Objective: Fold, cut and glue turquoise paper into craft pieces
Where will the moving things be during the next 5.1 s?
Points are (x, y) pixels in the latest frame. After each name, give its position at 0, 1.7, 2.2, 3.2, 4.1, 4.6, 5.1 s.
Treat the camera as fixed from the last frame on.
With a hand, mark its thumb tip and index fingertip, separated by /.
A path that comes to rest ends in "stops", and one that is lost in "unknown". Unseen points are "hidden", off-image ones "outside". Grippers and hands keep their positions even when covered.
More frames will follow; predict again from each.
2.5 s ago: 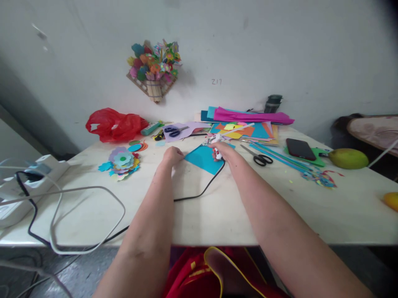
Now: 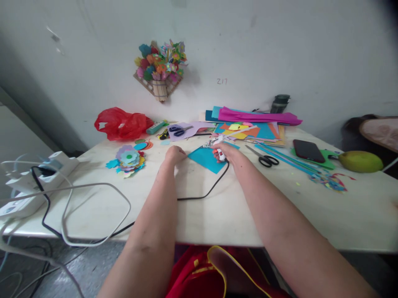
white hot glue gun: (216, 146) (214, 147) (211, 148) (208, 149) (208, 148) (223, 141) (211, 130)
left hand: (186, 157)/(185, 156) (185, 157)/(185, 156) (185, 157)/(185, 156) (186, 157)/(186, 156) (185, 157)/(185, 156) (184, 158)/(185, 156) (202, 151)/(203, 148)
right hand: (210, 146)/(213, 150) (206, 147)/(211, 151) (204, 149)/(210, 153) (202, 153)/(208, 155) (201, 151)/(207, 155) (218, 140)/(219, 143) (204, 135)/(204, 132)

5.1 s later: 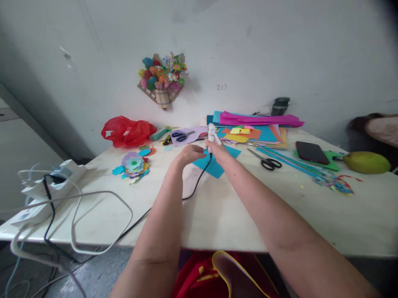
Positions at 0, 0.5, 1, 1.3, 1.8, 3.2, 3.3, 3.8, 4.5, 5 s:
white hot glue gun: (212, 135) (194, 131) (169, 150) (163, 151) (168, 148) (164, 155) stops
left hand: (204, 156)/(205, 153) (196, 145)/(194, 147) (167, 161)/(160, 158) (163, 162)/(157, 157) (169, 151)/(169, 146) (205, 158)/(205, 155) stops
right hand: (205, 140)/(205, 138) (199, 143)/(198, 136) (210, 155)/(214, 149) (210, 159)/(215, 152) (210, 160)/(217, 156) (213, 159)/(214, 156) (213, 159)/(214, 156) (213, 159)/(214, 155) (213, 154)/(203, 144) (213, 152)/(203, 142)

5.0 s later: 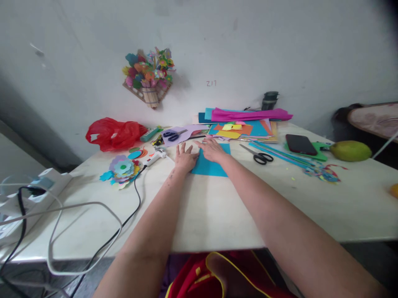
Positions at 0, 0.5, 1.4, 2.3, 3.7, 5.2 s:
left hand: (198, 157)/(199, 155) (197, 158)/(202, 156) (198, 154)/(200, 155) (200, 154)/(202, 152) (196, 162)/(195, 152) (194, 161)/(191, 151)
right hand: (205, 150)/(195, 140) (206, 146)/(196, 138) (205, 145)/(195, 139) (206, 143)/(197, 138) (205, 152)/(199, 143) (198, 156)/(200, 145)

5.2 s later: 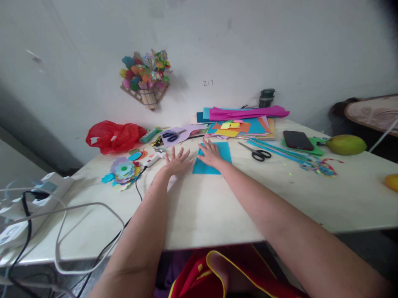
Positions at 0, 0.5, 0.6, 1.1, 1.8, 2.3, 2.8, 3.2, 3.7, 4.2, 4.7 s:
left hand: (193, 161)/(190, 151) (198, 159)/(193, 150) (197, 159)/(193, 151) (200, 159)/(200, 154) (201, 158)/(201, 154) (202, 157)/(200, 151) (204, 152)/(203, 152) (205, 153)/(203, 149) (197, 150)/(195, 152) (200, 154)/(198, 154) (206, 151)/(204, 149)
right hand: (197, 156)/(198, 145) (198, 154)/(200, 142) (199, 153)/(201, 142) (205, 149)/(202, 144) (207, 157)/(203, 144) (211, 153)/(207, 143) (213, 151)/(211, 144) (212, 151)/(211, 145) (214, 151)/(213, 144) (213, 149)/(213, 142) (216, 134)/(215, 135)

